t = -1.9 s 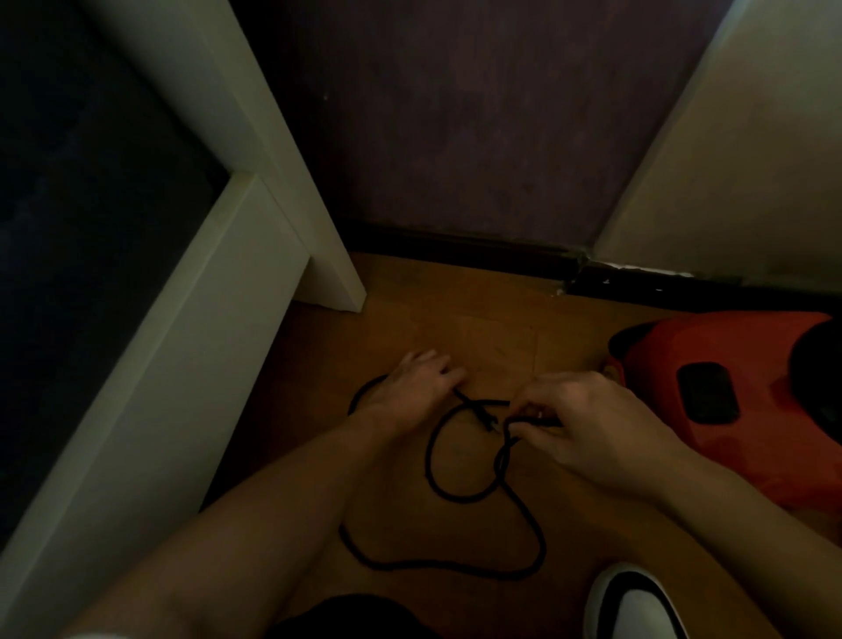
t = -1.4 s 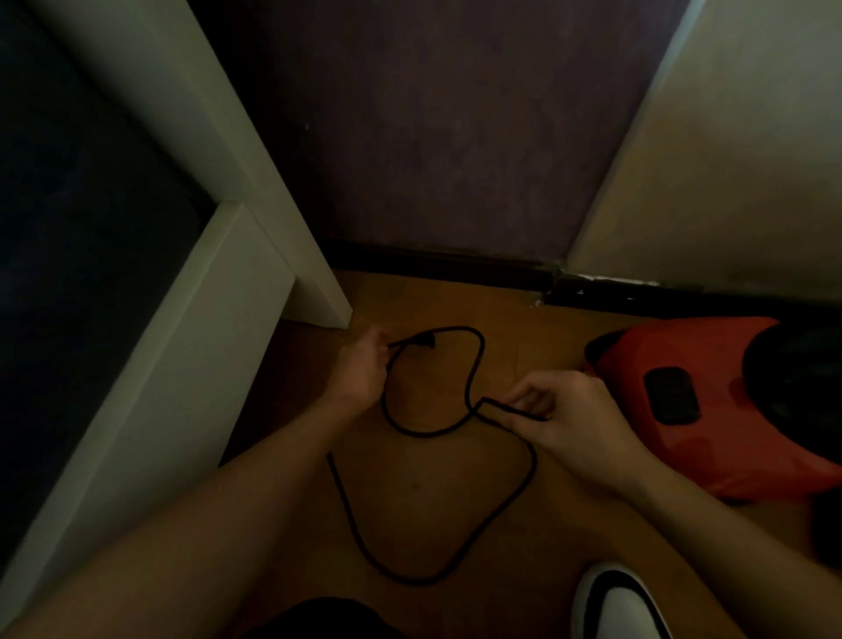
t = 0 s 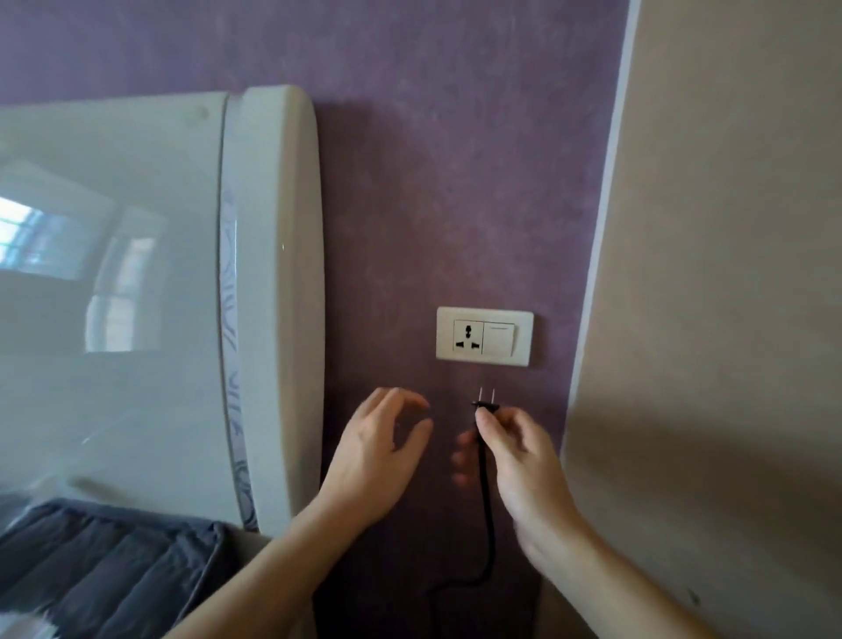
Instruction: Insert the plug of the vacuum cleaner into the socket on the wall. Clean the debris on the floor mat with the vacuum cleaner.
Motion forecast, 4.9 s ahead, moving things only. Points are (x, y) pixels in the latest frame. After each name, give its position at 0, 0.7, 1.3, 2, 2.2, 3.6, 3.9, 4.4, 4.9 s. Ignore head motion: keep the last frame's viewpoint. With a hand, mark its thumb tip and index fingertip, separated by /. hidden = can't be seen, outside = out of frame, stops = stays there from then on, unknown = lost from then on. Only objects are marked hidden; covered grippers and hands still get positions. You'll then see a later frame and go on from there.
black power plug with cord: (485, 412) (468, 378) (470, 358) (469, 353) stops
left hand: (430, 421)/(429, 410) (424, 366)/(424, 289) (426, 364)/(424, 288) (429, 362)/(427, 286) (427, 361)/(426, 287) (412, 336)/(422, 288) (532, 297)/(545, 260) (805, 171)/(794, 166) outside
right hand: (477, 414)/(470, 426) (457, 374)/(464, 378) (457, 356)/(467, 382) (454, 350)/(470, 367) (458, 339)/(472, 358) (477, 356)/(492, 358) (582, 358)/(586, 352) outside outside

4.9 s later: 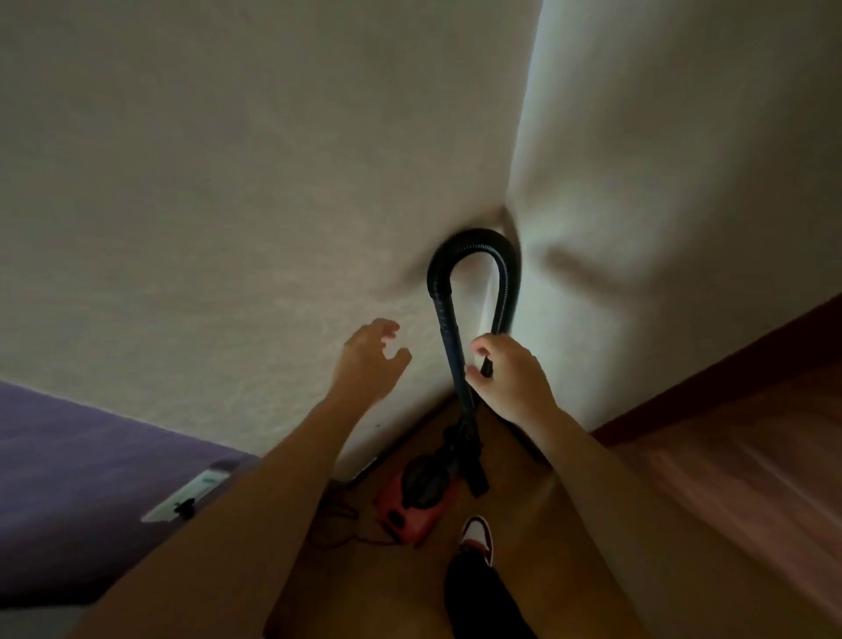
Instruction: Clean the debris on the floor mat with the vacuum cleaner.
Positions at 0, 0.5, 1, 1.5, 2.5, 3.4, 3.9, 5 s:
black vacuum wand with floor nozzle and hose: (458, 372) (461, 374) (463, 402) (498, 459) outside outside outside outside
left hand: (407, 351)/(398, 329) (421, 330)/(410, 297) (435, 349)/(452, 284) (465, 400)/(515, 378) outside/(553, 616) outside outside (423, 631)/outside
right hand: (467, 373)/(473, 357) (427, 320)/(444, 310) (444, 357)/(454, 353) (477, 427)/(485, 408) outside/(561, 631) outside outside outside

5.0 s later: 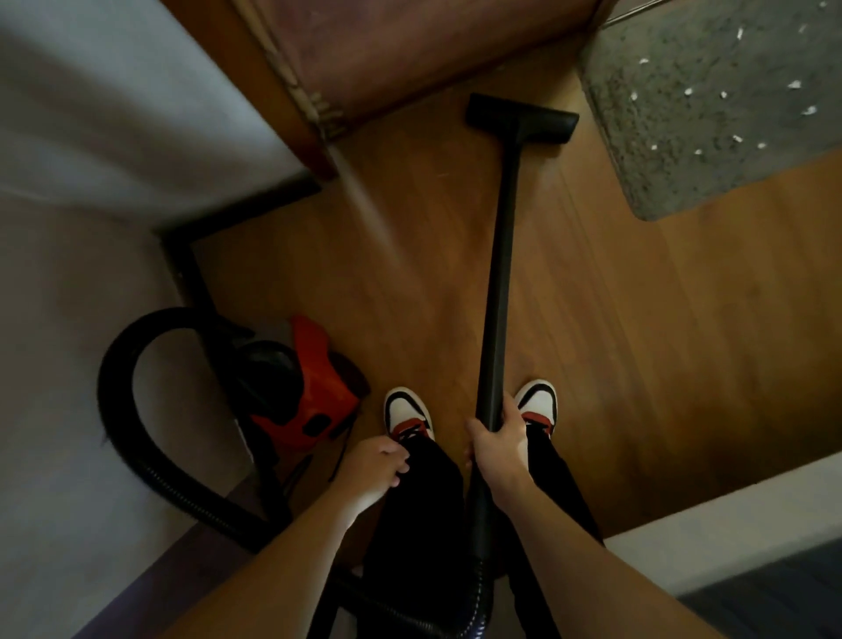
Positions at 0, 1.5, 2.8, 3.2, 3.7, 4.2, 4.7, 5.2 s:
black vacuum wand with floor nozzle and hose: (496, 316) (427, 386) (426, 384) (485, 367) (601, 351) (608, 323) (558, 288) (552, 276)
left hand: (395, 459)/(406, 466) (327, 486)/(318, 437) (411, 417)/(411, 412) (489, 433)/(486, 416) (591, 422)/(584, 402) (602, 396)/(586, 372) (537, 370)/(528, 346) (520, 360)/(508, 326)
right hand: (469, 421)/(485, 393) (408, 461)/(417, 440) (399, 477)/(410, 464) (437, 470)/(448, 449) (568, 349)/(559, 370) (570, 337)/(577, 332) (517, 308)/(532, 306) (508, 306)/(520, 302)

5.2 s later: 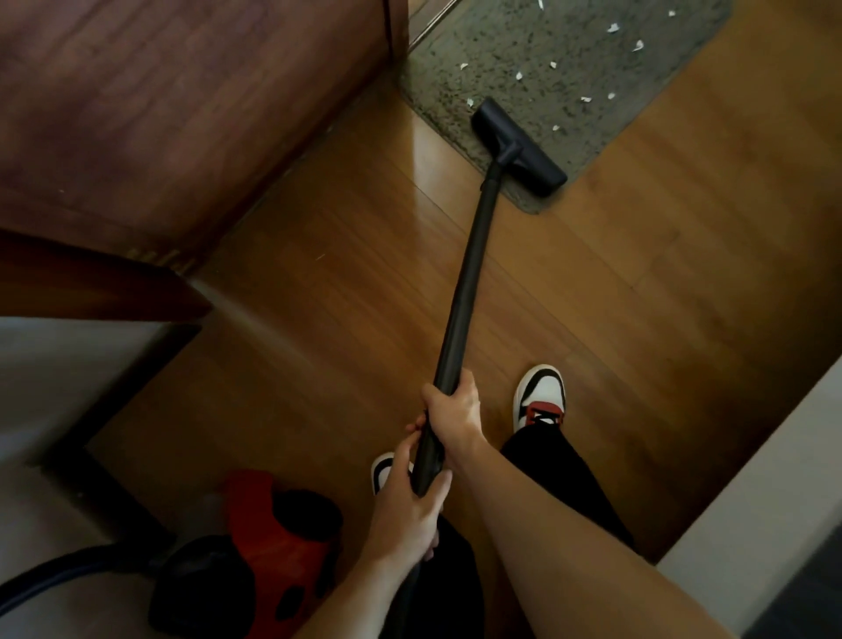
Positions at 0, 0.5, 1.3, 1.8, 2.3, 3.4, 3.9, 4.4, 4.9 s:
black vacuum wand with floor nozzle and hose: (455, 340) (524, 295) (487, 315) (424, 332) (452, 301) (489, 196) (459, 265) (431, 334) (485, 309)
left hand: (455, 463)/(429, 421) (531, 410)/(509, 373) (488, 437)/(470, 439) (441, 454)/(424, 454) (482, 413)/(464, 418) (522, 279)/(504, 284) (485, 372)/(467, 374) (455, 447)/(441, 452) (496, 426)/(476, 427)
right hand: (425, 390)/(437, 378) (497, 339)/(506, 330) (457, 374)/(468, 363) (404, 391)/(415, 380) (436, 358)/(445, 343) (469, 239)/(477, 228) (438, 320)/(447, 309) (412, 386)/(422, 370) (454, 360)/(467, 353)

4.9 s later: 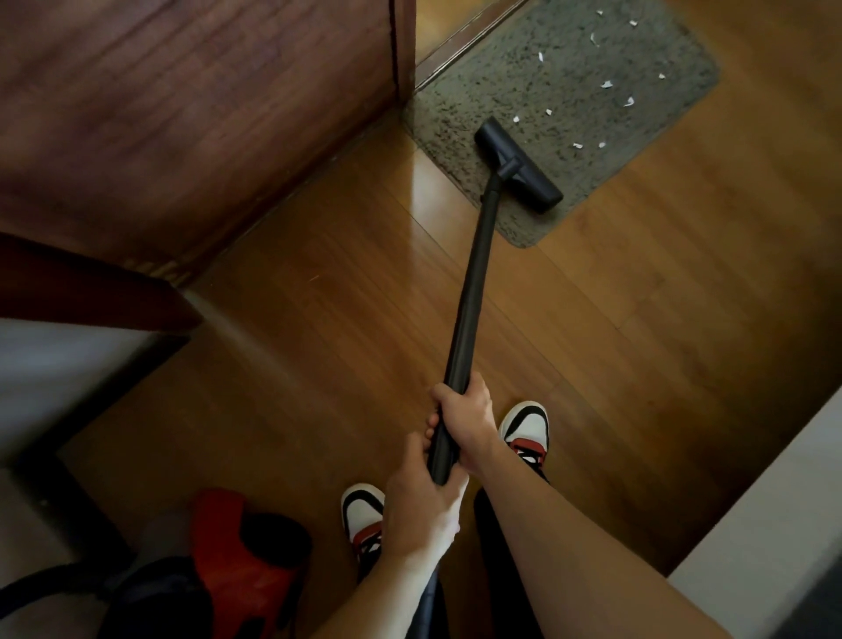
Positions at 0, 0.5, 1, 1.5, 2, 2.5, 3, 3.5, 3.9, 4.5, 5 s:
black vacuum wand with floor nozzle and hose: (463, 343) (520, 305) (544, 277) (473, 322) (432, 307) (475, 266) (539, 211) (497, 260) (451, 307) (511, 302) (587, 253)
left hand: (465, 460)/(445, 459) (526, 413)/(507, 411) (555, 370)/(549, 369) (462, 436)/(460, 438) (423, 426)/(424, 431) (475, 374)/(478, 372) (545, 309)/(545, 315) (495, 362)/(495, 368) (441, 423)/(439, 426) (493, 405)/(491, 411) (578, 343)/(576, 351)
right hand: (430, 390)/(444, 384) (487, 353)/(500, 348) (513, 321)/(525, 315) (441, 372)/(453, 364) (404, 356)/(415, 347) (450, 317)/(459, 310) (511, 257)/(521, 250) (468, 308)/(479, 301) (419, 356)/(432, 350) (474, 343)/(486, 336) (552, 289)/(561, 286)

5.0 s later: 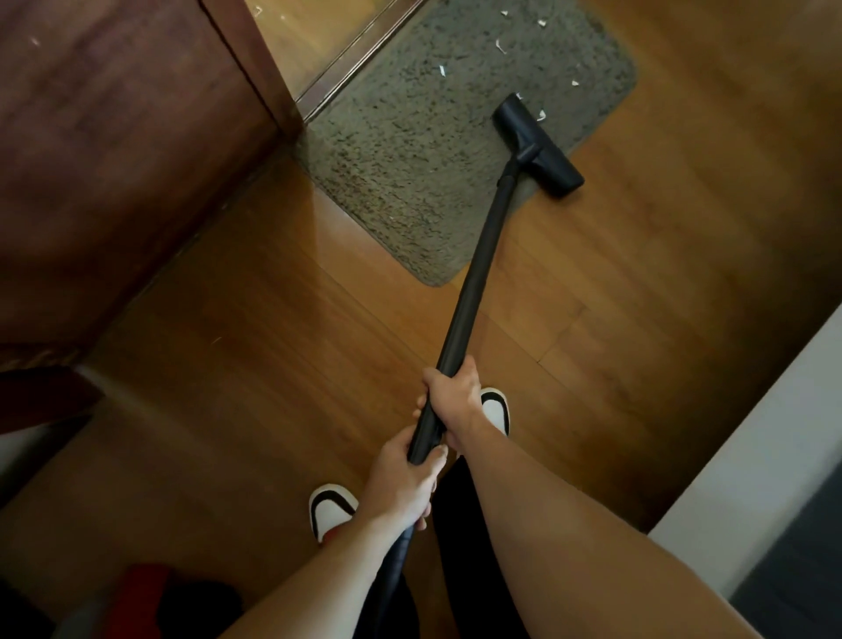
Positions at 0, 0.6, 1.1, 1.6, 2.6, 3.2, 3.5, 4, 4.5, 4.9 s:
black vacuum wand with floor nozzle and hose: (458, 336) (451, 315) (313, 322) (335, 278) (436, 198) (371, 291) (384, 256) (444, 180) (473, 150) (426, 205)
left hand: (443, 446)/(440, 457) (433, 420)/(430, 435) (288, 445)/(293, 455) (328, 385)/(325, 404) (452, 290)/(455, 306) (370, 408)/(369, 426) (383, 356)/(383, 374) (451, 270)/(452, 280) (485, 236)/(486, 248) (432, 301)/(431, 318)
right hand: (427, 375)/(440, 367) (421, 355)/(436, 347) (283, 369)/(305, 360) (313, 322)/(332, 311) (413, 249)/(431, 238) (343, 341)/(364, 330) (358, 297)/(377, 287) (419, 224)/(436, 216) (447, 195)/(462, 189) (400, 254)/(420, 243)

